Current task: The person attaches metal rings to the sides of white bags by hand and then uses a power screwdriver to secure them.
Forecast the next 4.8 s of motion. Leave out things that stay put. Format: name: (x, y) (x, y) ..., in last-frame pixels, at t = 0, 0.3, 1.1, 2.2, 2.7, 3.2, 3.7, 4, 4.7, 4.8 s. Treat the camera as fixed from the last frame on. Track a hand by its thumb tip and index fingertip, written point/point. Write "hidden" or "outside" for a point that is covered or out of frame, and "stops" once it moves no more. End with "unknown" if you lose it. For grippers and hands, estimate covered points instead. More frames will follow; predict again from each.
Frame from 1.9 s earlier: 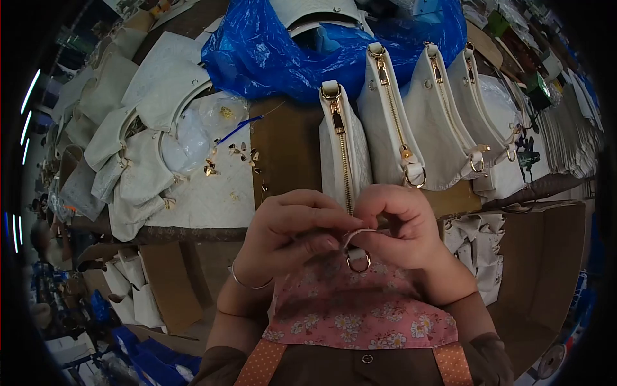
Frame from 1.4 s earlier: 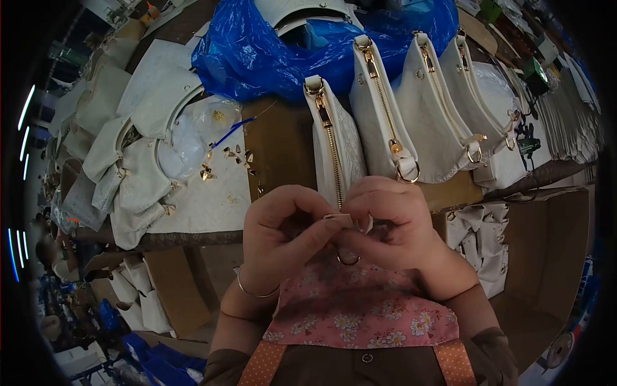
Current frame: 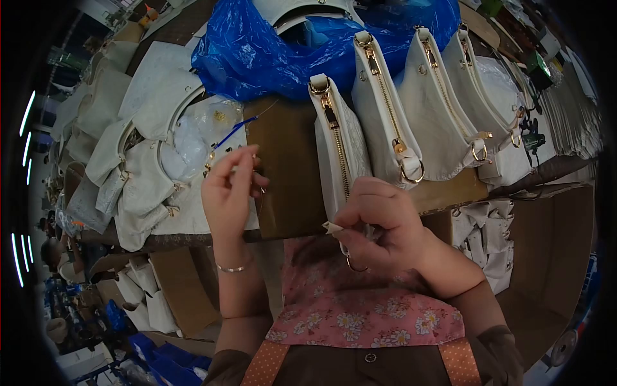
white zippered handbag: (342, 152) (340, 151) (341, 152) (341, 150) (341, 150) (339, 149) (337, 150) (342, 153) (325, 125) (325, 125)
gold zipper end cap: hidden hidden (324, 226) (329, 224) (325, 223) (324, 229) (329, 229) (341, 209) (336, 165) (336, 165)
left hand: (251, 161)/(257, 152) (228, 150)/(224, 141) (320, 232)/(307, 214) (326, 229)/(327, 214) (323, 227)/(323, 214) (323, 228)/(321, 219) (327, 230)/(328, 215) (361, 253)/(336, 186) (246, 157)/(222, 127) (155, 150)/(140, 130)
right hand: (347, 236)/(345, 228) (343, 238)/(346, 233) (347, 227)/(356, 232) (345, 233)/(349, 232) (344, 231)/(348, 228) (343, 235)/(346, 230) (348, 241)/(345, 231) (355, 228)/(352, 219) (315, 260)/(295, 228) (313, 258)/(295, 224)

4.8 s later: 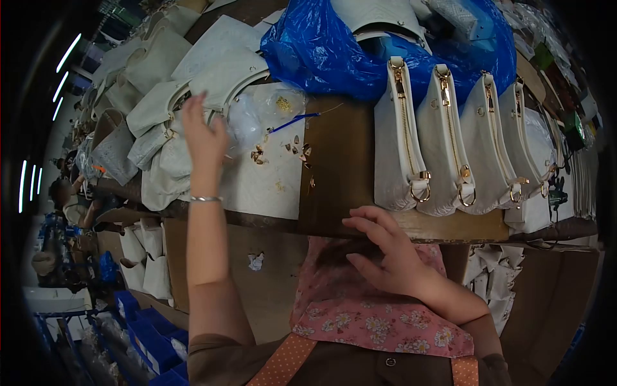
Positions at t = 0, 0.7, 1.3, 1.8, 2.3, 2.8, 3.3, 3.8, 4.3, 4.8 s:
white zippered handbag: (155, 107) (150, 72) (344, 156) (354, 142) (349, 137) stops
left hand: (214, 116)/(206, 93) (118, 100)/(114, 92) (357, 228)/(345, 206) (340, 232)/(336, 208) (329, 206)/(332, 192) (316, 212)/(323, 194) (313, 207)/(318, 193) (308, 207)/(314, 196) (308, 189)/(312, 174) (310, 181)/(311, 174)
right hand: (355, 257)/(350, 221) (346, 256)/(339, 224) (347, 247)/(353, 198) (351, 215)/(347, 204) (342, 214)/(344, 195) (340, 214)/(337, 202) (333, 215)/(331, 203) (333, 212)/(334, 208) (337, 209)/(341, 209) (340, 214)/(340, 212)

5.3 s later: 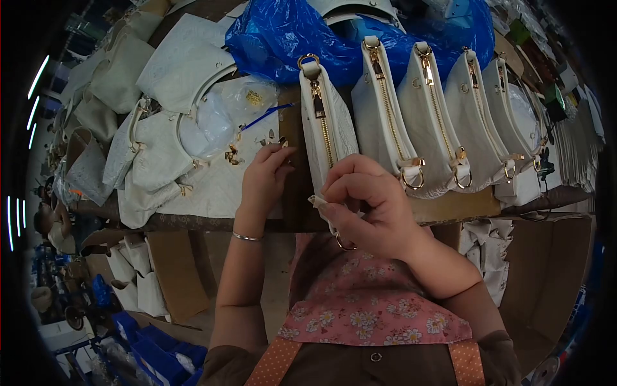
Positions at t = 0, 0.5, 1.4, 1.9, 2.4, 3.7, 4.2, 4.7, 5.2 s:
white zippered handbag: (329, 125) (327, 126) (329, 127) (329, 126) (328, 125) (332, 154) stops
gold zipper end cap: hidden (287, 173) (311, 204) (314, 199) (311, 197) (328, 198) stops
left hand: (288, 167)/(291, 155) (283, 176)/(289, 164) (302, 209)/(317, 192) (307, 205)/(324, 190) (299, 198)/(316, 186) (285, 217)/(284, 208) (336, 191)/(336, 181) (321, 189)/(321, 180) (297, 183)/(295, 174)
right hand: (331, 210)/(331, 210) (328, 210)/(329, 208) (331, 213)/(334, 215) (330, 205)/(327, 203) (332, 211)/(324, 206) (534, 163)/(537, 175) (529, 148)/(549, 160) (535, 150)/(551, 162) unknown

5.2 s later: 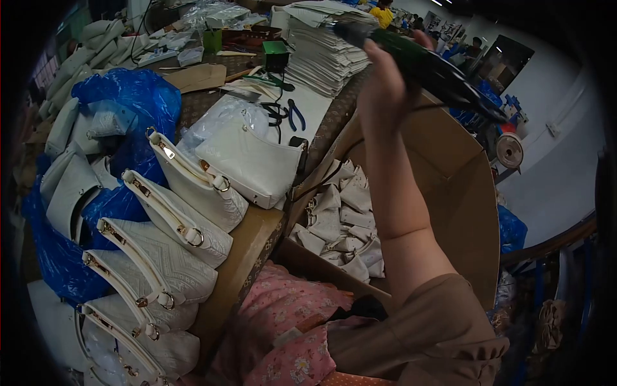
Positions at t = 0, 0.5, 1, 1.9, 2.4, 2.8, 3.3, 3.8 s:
corded power screwdriver: (424, 69) (313, 223) (279, 282) (241, 309) (234, 343) (238, 356) (260, 332) (253, 343)
left hand: (167, 353)/(161, 349) (159, 367)/(153, 363) outside (141, 369)/(140, 371) (143, 369)/(141, 370) (137, 372)/(137, 372) (172, 385)/outside outside/(233, 385)
right hand: (374, 50)/(415, 34) (331, 277)/(271, 218) (325, 308)/(267, 258) (281, 328)/(222, 290) (274, 373)/(215, 331) outside/(208, 369) outside/(222, 374) outside/(213, 370)

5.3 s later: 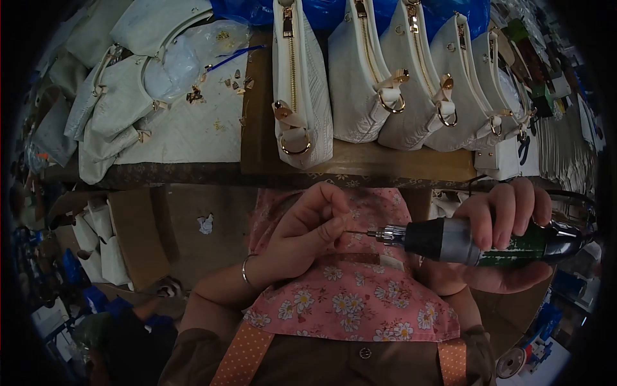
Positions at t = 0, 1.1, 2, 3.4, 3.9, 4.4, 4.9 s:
white zippered handbag: (301, 85) (301, 85) (288, 67) (286, 66) (285, 71) (152, 32) (198, 38)
gold zipper end cap: (281, 109) (281, 109) (306, 118) (325, 111) (241, 42) (194, 13) hidden
corded power screwdriver: (487, 243) (465, 244) (477, 225) (448, 239) (480, 260) (501, 250) (500, 221)
left hand: (340, 224)/(343, 211) (331, 211)/(332, 205) (281, 115)/(295, 99) (294, 105)/(311, 101) (311, 135)/(285, 80) (179, 38)/(176, 8) (201, 132)/(196, 126)
right hand: (545, 285)/(545, 216) (486, 318)/(520, 240) outside/(575, 298) (444, 373)/(516, 330) outside/(530, 352) (512, 327)/(554, 292) (497, 331)/(560, 273)

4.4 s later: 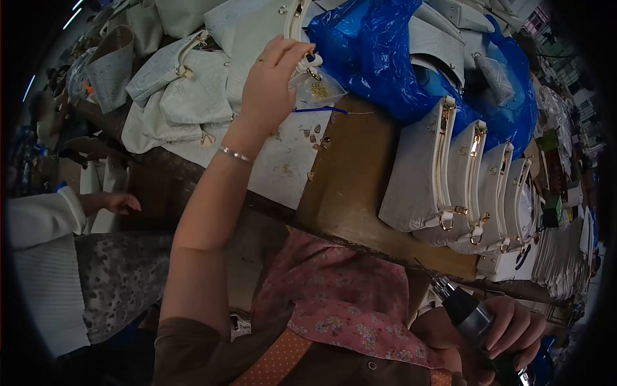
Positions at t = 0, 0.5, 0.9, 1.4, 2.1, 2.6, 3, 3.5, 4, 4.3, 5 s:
white zippered handbag: (421, 172) (421, 172) (421, 172) (421, 172) (421, 172) (421, 172) (421, 172) (432, 157) stops
white zippered handbag: (262, 48) (297, 77) stops
corded power screwdriver: (484, 330) (489, 312) (488, 320) (486, 313) (486, 309) (482, 314) (492, 326) (501, 309) (496, 312) (492, 312) (488, 313)
left hand: (294, 77)/(308, 49) (272, 168)/(270, 162) (278, 167)/(278, 165) (396, 260)/(389, 248) (398, 260)/(397, 252) (401, 263)/(396, 252) (431, 219)/(443, 197) (456, 201)/(466, 203) (455, 202)/(462, 202) (458, 198)/(462, 205) (459, 196)/(463, 202)
right hand: (483, 377)/(514, 359) (478, 367)/(517, 343) (489, 360)/(517, 338) (510, 345)/(527, 321) (503, 344)/(526, 318) (481, 354)/(514, 333) (504, 369)/(527, 353) (494, 366)/(525, 356) (497, 370)/(522, 356) (480, 374)/(509, 363) (473, 365)/(502, 360)

